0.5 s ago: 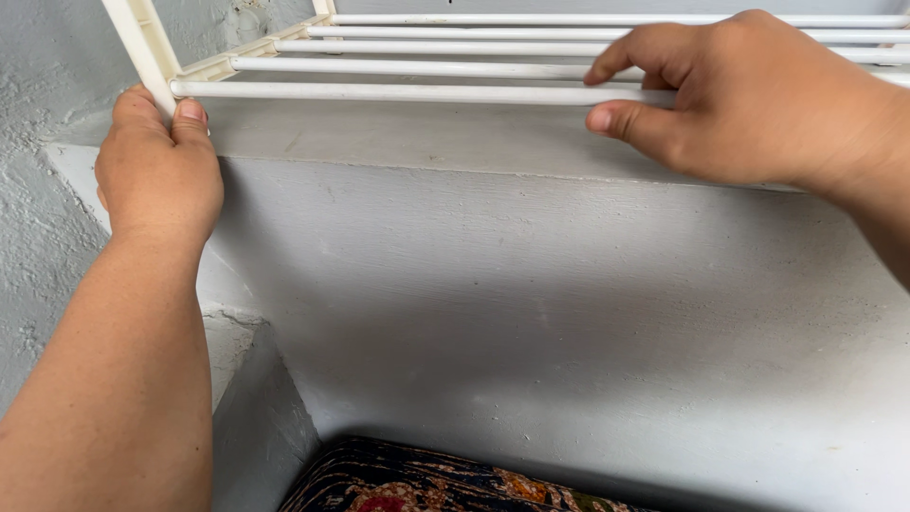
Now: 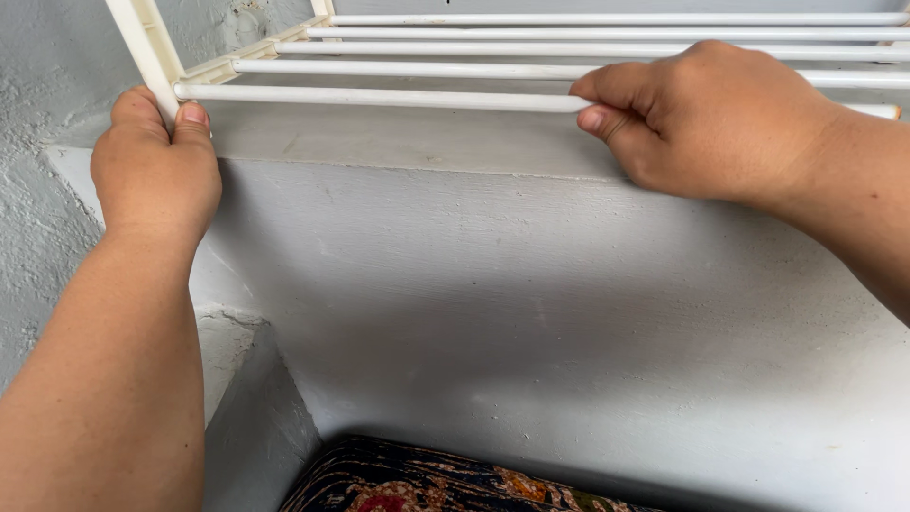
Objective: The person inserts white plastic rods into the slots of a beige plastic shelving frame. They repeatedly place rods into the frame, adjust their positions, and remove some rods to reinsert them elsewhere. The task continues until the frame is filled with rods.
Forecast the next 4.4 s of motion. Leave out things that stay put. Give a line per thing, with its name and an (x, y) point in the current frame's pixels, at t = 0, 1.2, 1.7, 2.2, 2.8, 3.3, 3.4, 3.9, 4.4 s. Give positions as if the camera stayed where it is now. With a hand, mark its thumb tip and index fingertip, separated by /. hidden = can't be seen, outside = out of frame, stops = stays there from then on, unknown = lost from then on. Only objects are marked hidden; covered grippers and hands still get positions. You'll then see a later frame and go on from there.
beige ladder-shaped plastic side frame: (182, 36) (192, 37) (211, 34) outside outside outside outside hidden hidden
left hand: (194, 111)/(175, 109) (200, 106)/(178, 102) (191, 88)/(191, 95) (188, 92)/(172, 94) (167, 160)/(85, 157) outside outside outside outside
right hand: (586, 124)/(590, 104) (592, 131)/(595, 69) (718, 172)/(807, 96) (750, 151)/(829, 100) (900, 353)/outside unknown

